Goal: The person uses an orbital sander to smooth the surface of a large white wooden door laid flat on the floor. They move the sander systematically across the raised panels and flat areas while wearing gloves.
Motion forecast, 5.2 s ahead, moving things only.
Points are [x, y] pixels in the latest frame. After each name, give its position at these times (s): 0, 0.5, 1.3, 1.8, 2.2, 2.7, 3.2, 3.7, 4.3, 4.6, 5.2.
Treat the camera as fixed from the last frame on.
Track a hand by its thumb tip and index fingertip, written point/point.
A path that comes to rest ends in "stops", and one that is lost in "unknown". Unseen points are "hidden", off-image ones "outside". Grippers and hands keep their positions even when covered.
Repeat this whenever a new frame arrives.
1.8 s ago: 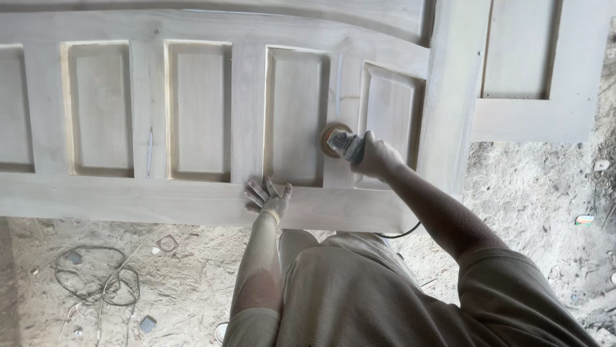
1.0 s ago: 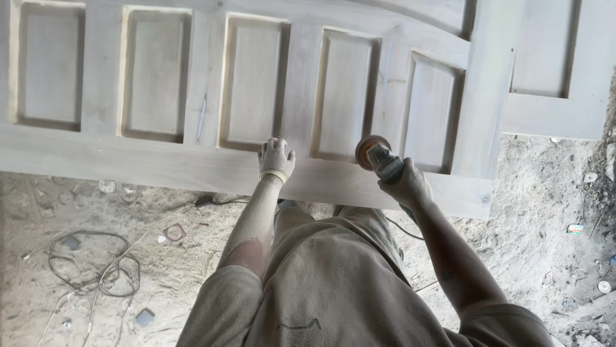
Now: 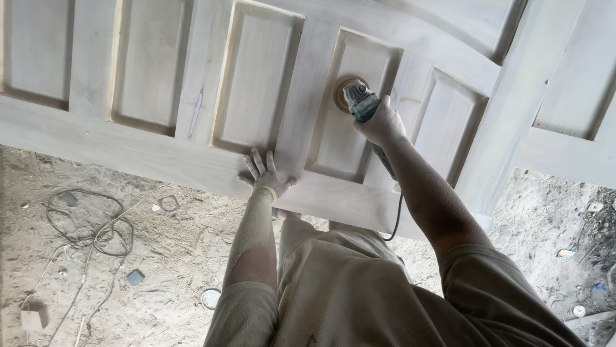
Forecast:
teal corded disc sander: [364, 106] [344, 151] [375, 82] [364, 140] [357, 154] [366, 87] [347, 159] [373, 72] [371, 144] [371, 158] [375, 111]
left hand: [297, 181]/[267, 151] [294, 186]/[264, 149] [290, 185]/[260, 150] [293, 185]/[260, 151] [292, 185]/[262, 149] [294, 186]/[263, 150] [296, 183]/[264, 150] [295, 186]/[265, 150] [299, 185]/[267, 148] [307, 185]/[275, 148] [308, 178]/[277, 140]
right hand: [358, 126]/[382, 106] [344, 170]/[359, 148] [365, 99]/[391, 81] [363, 159]/[380, 138] [359, 171]/[372, 152] [360, 106]/[383, 88] [349, 175]/[360, 150] [363, 90]/[390, 69] [370, 161]/[387, 143] [371, 175]/[385, 155] [375, 131]/[391, 112]

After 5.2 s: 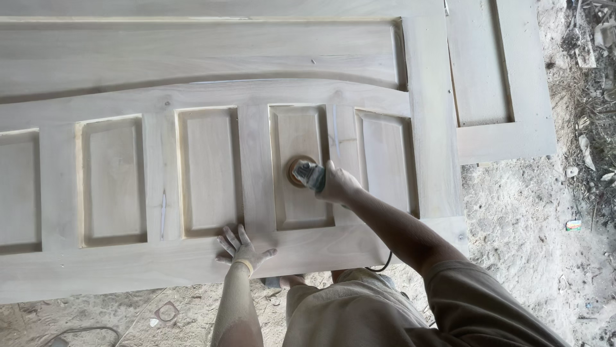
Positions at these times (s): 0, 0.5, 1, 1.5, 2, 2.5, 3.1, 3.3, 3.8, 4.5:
teal corded disc sander: [315, 177] [321, 159] [314, 205] [315, 206] [317, 204] [323, 207] [326, 162] [327, 141] [309, 144] [328, 216]
left hand: [278, 253]/[239, 226] [279, 253]/[240, 223] [261, 236]/[238, 228] [264, 233]/[242, 226] [269, 229]/[246, 222] [269, 224]/[245, 218] [282, 231]/[250, 221] [282, 232]/[250, 221] [271, 232]/[241, 222] [278, 229]/[252, 222]
right hand: [320, 195]/[329, 174] [318, 177]/[335, 152] [317, 222]/[328, 198] [314, 225]/[329, 204] [311, 221]/[331, 201] [318, 225]/[336, 205] [321, 179]/[339, 160] [322, 158]/[341, 140] [310, 161]/[324, 141] [325, 235]/[337, 208]

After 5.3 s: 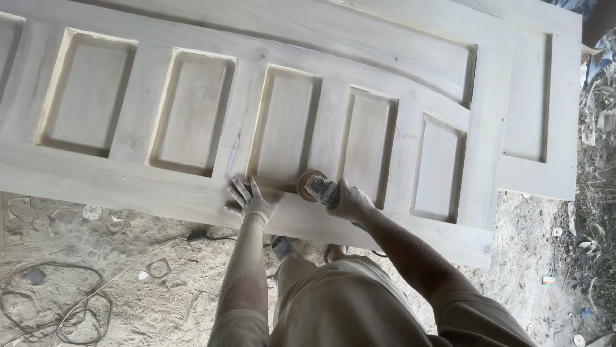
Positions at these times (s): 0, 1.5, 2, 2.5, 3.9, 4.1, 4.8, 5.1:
teal corded disc sander: [329, 194] [337, 163] [344, 172] [336, 152] [331, 71] [301, 64] [349, 90] [329, 149]
left hand: [284, 197]/[247, 176] [282, 182]/[254, 159] [277, 183]/[281, 166] [287, 176]/[289, 178] [265, 192]/[222, 160] [264, 190]/[218, 165] [281, 188]/[237, 162] [277, 188]/[231, 163]
right hand: [329, 212]/[341, 190] [334, 179]/[350, 161] [338, 188]/[356, 173] [328, 166]/[348, 153] [318, 82]/[345, 76] [292, 75]/[318, 67] [336, 102]/[362, 94] [328, 166]/[343, 151]

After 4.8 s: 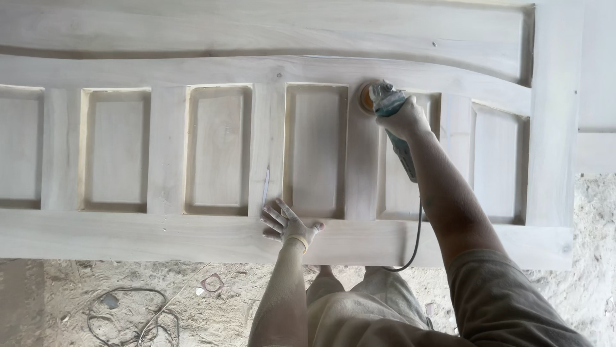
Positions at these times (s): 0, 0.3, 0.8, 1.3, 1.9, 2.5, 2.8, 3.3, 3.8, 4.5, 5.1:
teal corded disc sander: [390, 105] [376, 180] [364, 192] [367, 170] [374, 184] [372, 94] [364, 141] [361, 230] [361, 117] [367, 195] [362, 155]
left hand: [324, 221]/[273, 199] [320, 223]/[267, 202] [301, 230]/[253, 210] [298, 225]/[250, 208] [300, 230]/[247, 209] [300, 230]/[248, 210] [301, 230]/[249, 209] [303, 221]/[252, 204] [305, 231]/[252, 206] stops
right hand: [377, 122]/[406, 106] [377, 201]/[392, 180] [368, 211]/[381, 189] [369, 190]/[385, 168] [378, 202]/[390, 180] [365, 117]/[389, 95] [366, 164]/[382, 135] [371, 243]/[373, 216] [358, 140]/[377, 110] [372, 212]/[383, 189] [366, 175]/[381, 148]

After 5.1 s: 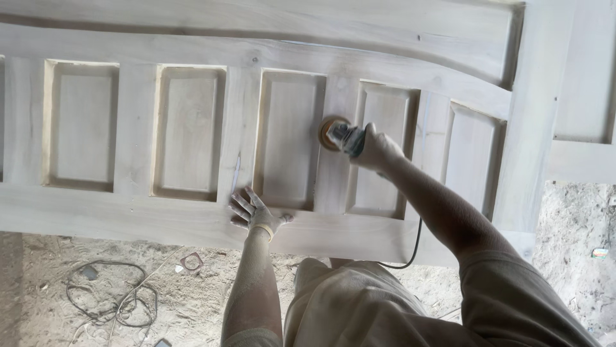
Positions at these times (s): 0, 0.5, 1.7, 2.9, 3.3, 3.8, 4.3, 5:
teal corded disc sander: [352, 141] [368, 78] [318, 201] [308, 186] [310, 168] [321, 165] [315, 99] [312, 133]
left hand: [294, 214]/[242, 186] [293, 213]/[243, 184] [254, 207]/[229, 189] [250, 201]/[235, 184] [252, 200]/[232, 184] [269, 197]/[239, 183] [273, 192]/[241, 179] [244, 189]/[211, 170]
right hand: [354, 159]/[371, 135] [358, 100]/[385, 80] [319, 220]/[330, 190] [307, 203]/[321, 179] [308, 188]/[326, 165] [319, 187]/[337, 162] [306, 119]/[332, 100] [305, 154]/[326, 132]

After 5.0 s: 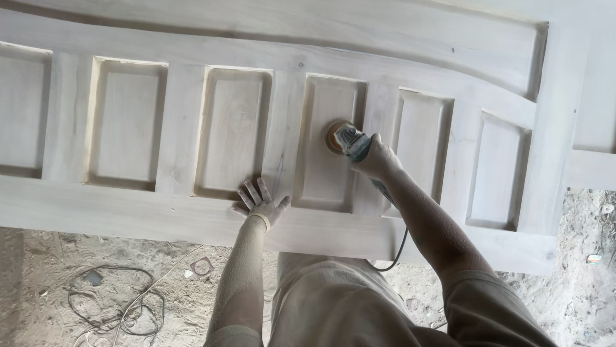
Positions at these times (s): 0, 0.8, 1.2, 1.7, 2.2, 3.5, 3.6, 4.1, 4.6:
teal corded disc sander: [358, 147] [348, 124] [338, 160] [344, 113] [330, 185] [339, 179] [345, 155] [350, 106] [337, 120]
left hand: [289, 197]/[258, 178] [294, 211]/[257, 174] [291, 212]/[254, 172] [287, 213]/[253, 173] [279, 186]/[255, 173] [303, 188]/[250, 178] [307, 190]/[252, 176] [309, 190]/[260, 174] [295, 174]/[262, 175]
right hand: [352, 165]/[370, 146] [342, 141]/[362, 121] [340, 178]/[353, 151] [340, 129]/[359, 111] [334, 199]/[341, 175] [341, 190]/[353, 172] [344, 170]/[360, 156] [345, 123]/[365, 106] [337, 139]/[354, 115]

